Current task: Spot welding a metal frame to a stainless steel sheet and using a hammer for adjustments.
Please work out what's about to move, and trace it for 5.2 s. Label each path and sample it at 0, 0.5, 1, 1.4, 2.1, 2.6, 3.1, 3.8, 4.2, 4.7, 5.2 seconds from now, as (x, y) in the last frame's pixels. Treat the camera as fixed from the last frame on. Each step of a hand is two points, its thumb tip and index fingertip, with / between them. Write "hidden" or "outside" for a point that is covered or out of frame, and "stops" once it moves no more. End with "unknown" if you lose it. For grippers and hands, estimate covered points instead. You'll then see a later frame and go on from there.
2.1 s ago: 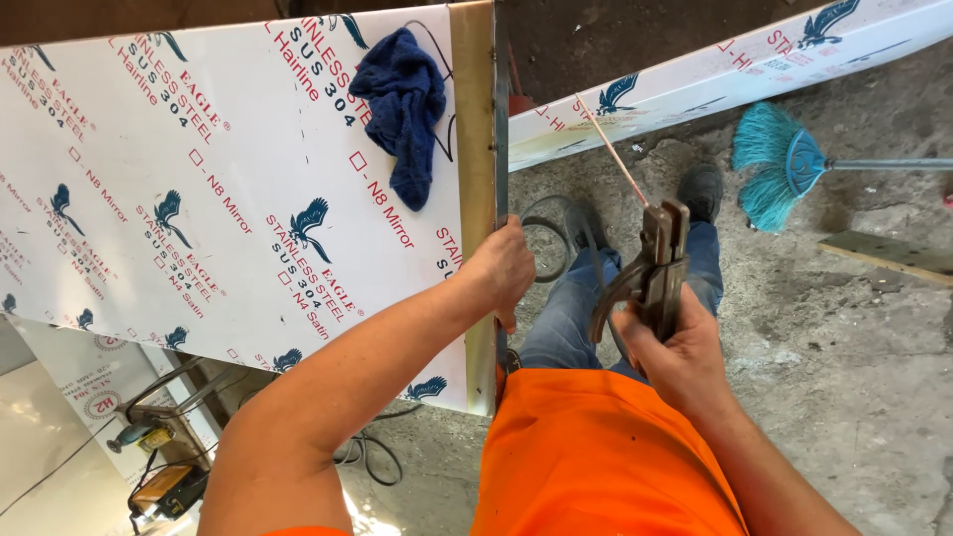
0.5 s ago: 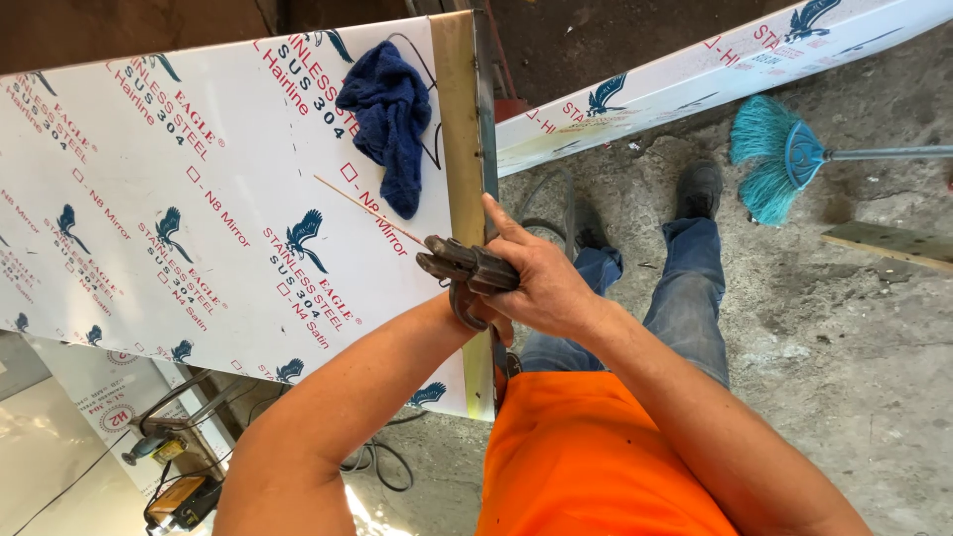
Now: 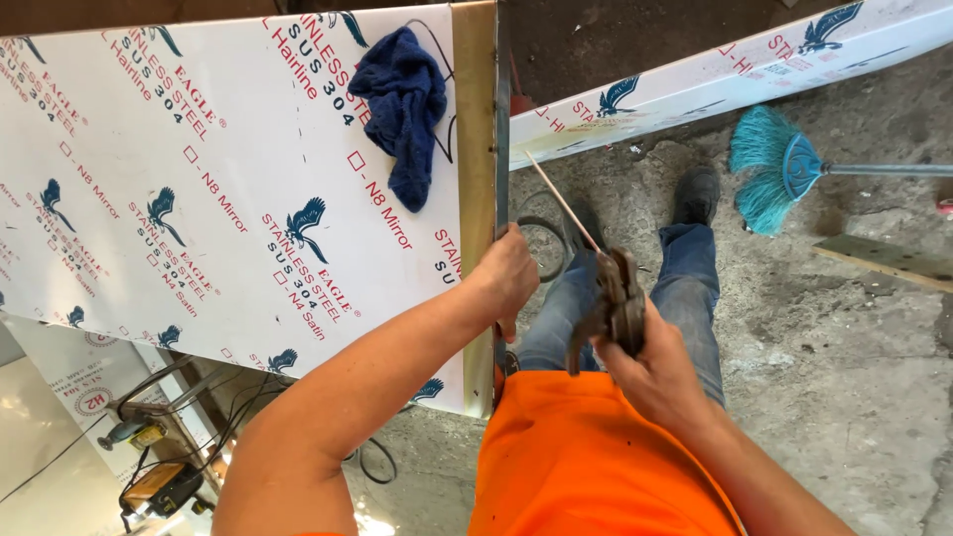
welding electrode holder with rod: (619, 301) (595, 317) (593, 315) (593, 314) (591, 314) (597, 315) (606, 313) (653, 306) (674, 328) (698, 361) (694, 377)
dark blue cloth: (402, 107) (402, 107) (402, 107) (402, 107) (402, 107) (402, 107) (402, 107) (395, 67) (489, 182) (491, 204) (474, 168)
left hand: (503, 345)/(500, 286) (507, 342)/(499, 284) (508, 342)/(498, 286) (509, 344)/(494, 288) (506, 340)/(494, 284) (507, 340)/(498, 290) (506, 340)/(501, 285) (437, 110)/(415, 62) (503, 219)/(516, 203) (492, 232)/(506, 220) (474, 183)/(488, 173)
right hand: (596, 337)/(603, 315) (587, 350)/(603, 340) (585, 348)/(605, 340) (584, 346)/(603, 339) (584, 348)/(601, 341) (588, 350)/(597, 333) (592, 347)/(604, 336) (620, 338)/(629, 333) (637, 359)/(647, 356) (658, 385)/(670, 388) (654, 401)/(662, 407)

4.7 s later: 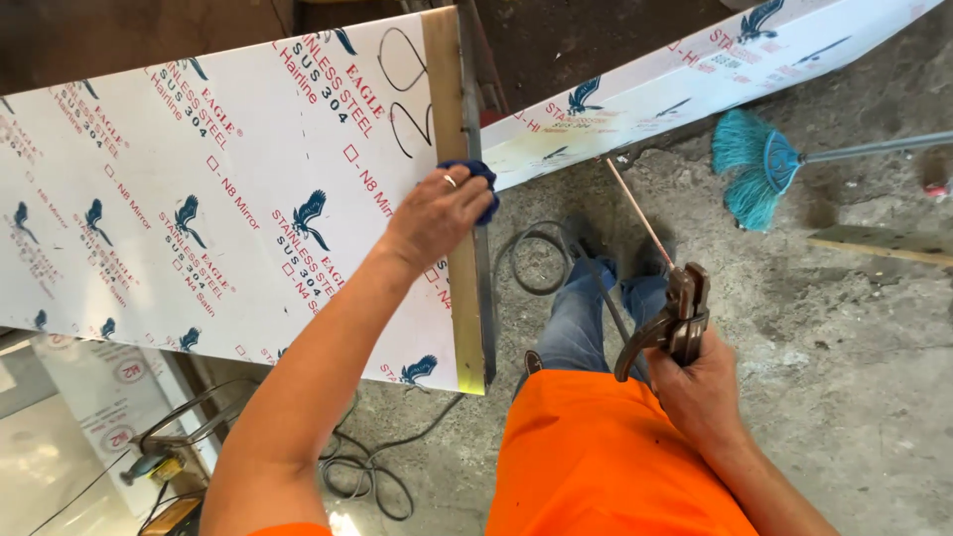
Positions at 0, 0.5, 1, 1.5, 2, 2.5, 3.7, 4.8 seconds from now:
welding electrode holder with rod: (685, 313) (686, 332) (683, 380) (646, 371) (628, 357) (612, 352) (573, 346) (549, 340)
dark blue cloth: (472, 182) (453, 149) (465, 162) (396, 131) (422, 143) stops
left hand: (474, 205)/(485, 194) (456, 165)/(467, 154) (466, 164)/(472, 160) (390, 96)/(394, 85) (500, 240)/(500, 208) (497, 255)/(490, 216) (494, 368)/(478, 302) (497, 367)/(487, 304)
right hand: (649, 341)/(661, 343) (649, 361)/(658, 366) (639, 392)/(643, 402) (610, 391)/(618, 399) (594, 376)/(604, 381) (584, 376)/(592, 378) (556, 382)/(564, 380) (535, 381)/(549, 374)

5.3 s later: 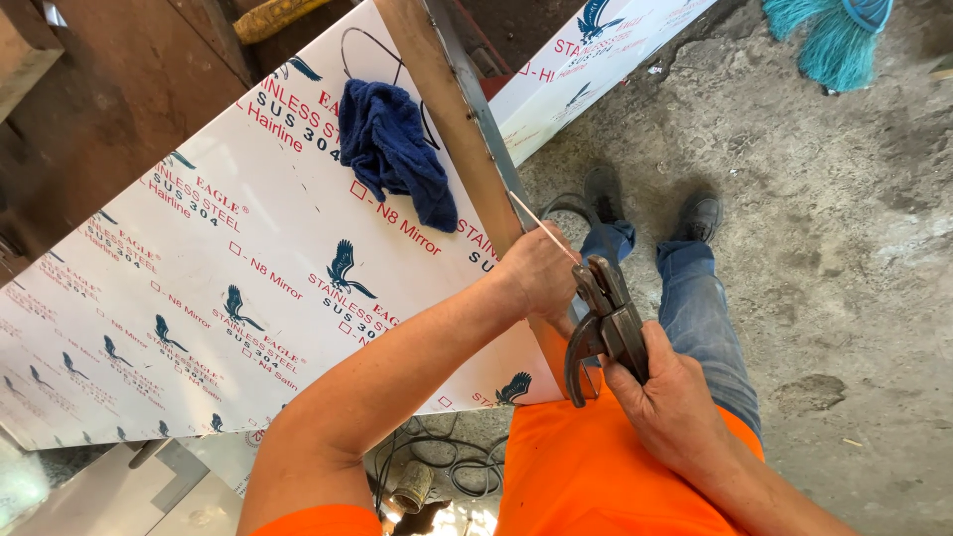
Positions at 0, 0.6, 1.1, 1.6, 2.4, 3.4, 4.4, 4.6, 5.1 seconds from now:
welding electrode holder with rod: (612, 313) (610, 313) (609, 309) (612, 314) (610, 312) (645, 301) (695, 279) stops
dark blue cloth: (392, 147) (392, 147) (392, 147) (392, 147) (392, 147) (392, 147) (506, 170) stops
left hand: (567, 351)/(537, 290) (568, 351)/(538, 292) (566, 351)/(539, 290) (566, 348)/(545, 289) (565, 351)/(534, 295) (563, 348)/(529, 282) (505, 201)/(524, 178) (501, 202)/(521, 180) (498, 192)/(518, 171)
right hand: (608, 362)/(623, 350) (607, 362)/(618, 349) (607, 362)/(617, 346) (611, 366)/(623, 353) (605, 361)/(619, 347) (625, 344)/(640, 343) (660, 325)/(671, 332) stops

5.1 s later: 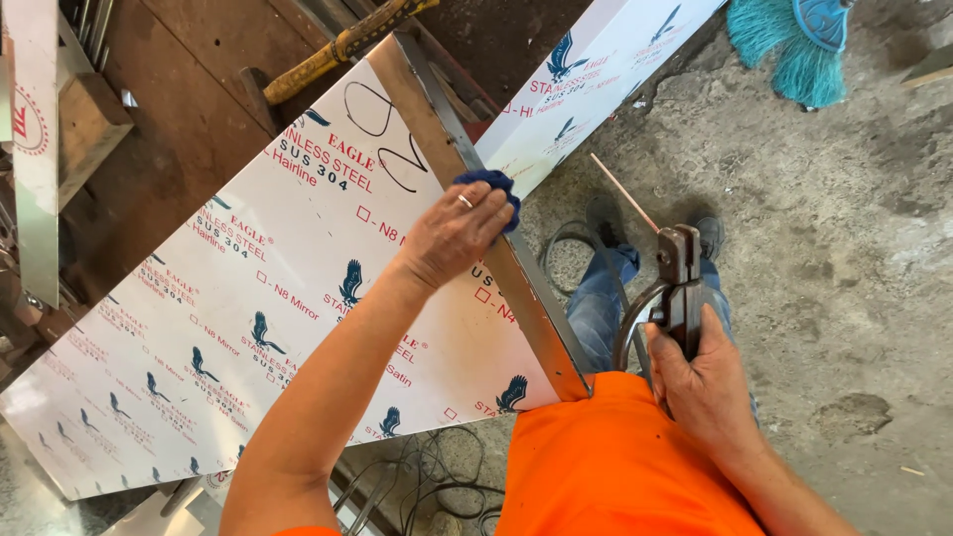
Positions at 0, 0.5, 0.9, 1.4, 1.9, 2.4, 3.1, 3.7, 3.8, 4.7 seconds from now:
welding electrode holder with rod: (679, 284) (686, 281) (682, 279) (680, 278) (682, 277) (680, 273) (603, 291) (490, 320) (485, 321) (516, 316)
dark blue cloth: (493, 191) (481, 170) (470, 160) (488, 191) (395, 174) (368, 188) stops
left hand: (491, 218)/(506, 198) (489, 205)/(499, 190) (481, 189)/(488, 173) (499, 222)/(513, 205) (395, 164)/(390, 150) (588, 387)/(550, 329) (583, 404)/(562, 340) (577, 363)/(572, 297) (577, 355)/(571, 299) (575, 349)/(574, 323)
right hand: (651, 328)/(664, 336) (654, 327)/(668, 332) (655, 327)/(669, 331) (654, 324)/(667, 332) (655, 322)/(669, 328) (652, 317)/(664, 321) (603, 331)/(597, 312) (521, 333)/(523, 308) (524, 332)/(521, 306) (533, 358)/(530, 330)

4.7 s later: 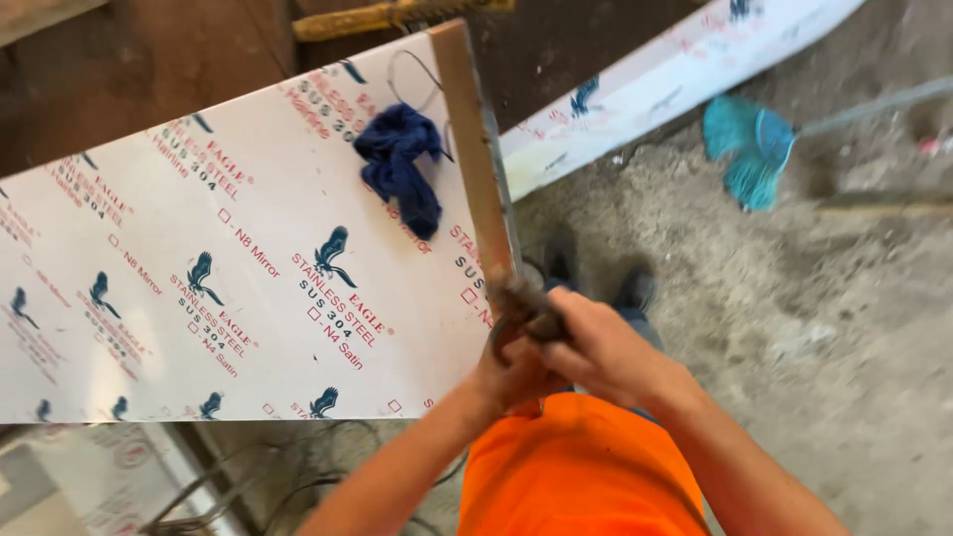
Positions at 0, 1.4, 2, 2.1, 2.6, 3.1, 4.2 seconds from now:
welding electrode holder with rod: (524, 308) (474, 446) (473, 424) (472, 423) (473, 422) (486, 454) (719, 272)
yellow-handled hammer: (372, 18) (572, 256) (542, 300) (543, 296) (546, 289) (394, 278) (422, 283)
left hand: (573, 348)/(569, 327) (503, 411)/(505, 423) (510, 402)/(510, 416) (511, 401)/(512, 416) (510, 403)/(512, 416) (518, 431)/(520, 434) (583, 356)/(577, 333)
right hand: (539, 347)/(539, 322) (570, 269)/(578, 293) (545, 296)/(539, 319) (539, 297)/(533, 320) (541, 292)/(537, 319) (430, 317)/(434, 293) (696, 300)/(703, 297)

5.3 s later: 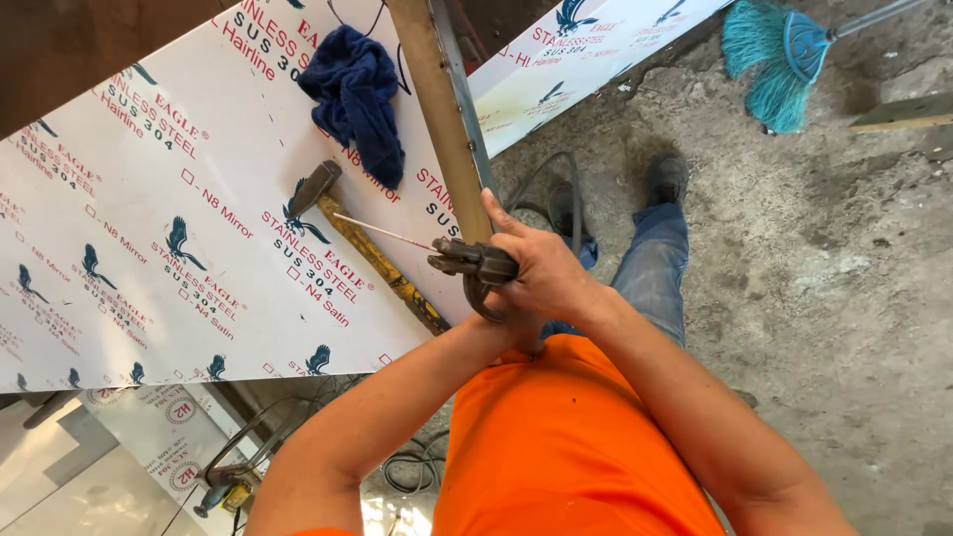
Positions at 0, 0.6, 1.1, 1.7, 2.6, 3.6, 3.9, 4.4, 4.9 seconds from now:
welding electrode holder with rod: (476, 264) (484, 267) (596, 276) (592, 283) (590, 283) (603, 283) (621, 277) (649, 269) (678, 265)
left hand: (551, 297)/(556, 274) (546, 337)/(561, 296) (560, 340)/(532, 330) (550, 324)/(530, 328) (552, 323)/(534, 330) (561, 330)/(529, 321) (563, 331)/(531, 320) (553, 321)/(535, 309) (489, 256)/(478, 250)
right hand: (496, 281)/(503, 267) (502, 286)/(501, 261) (584, 316)/(595, 297) (590, 323)/(596, 306) (587, 323)/(595, 305) (596, 323)/(601, 301) (603, 318)/(608, 301) (615, 301)/(628, 297) (638, 293)/(645, 296)

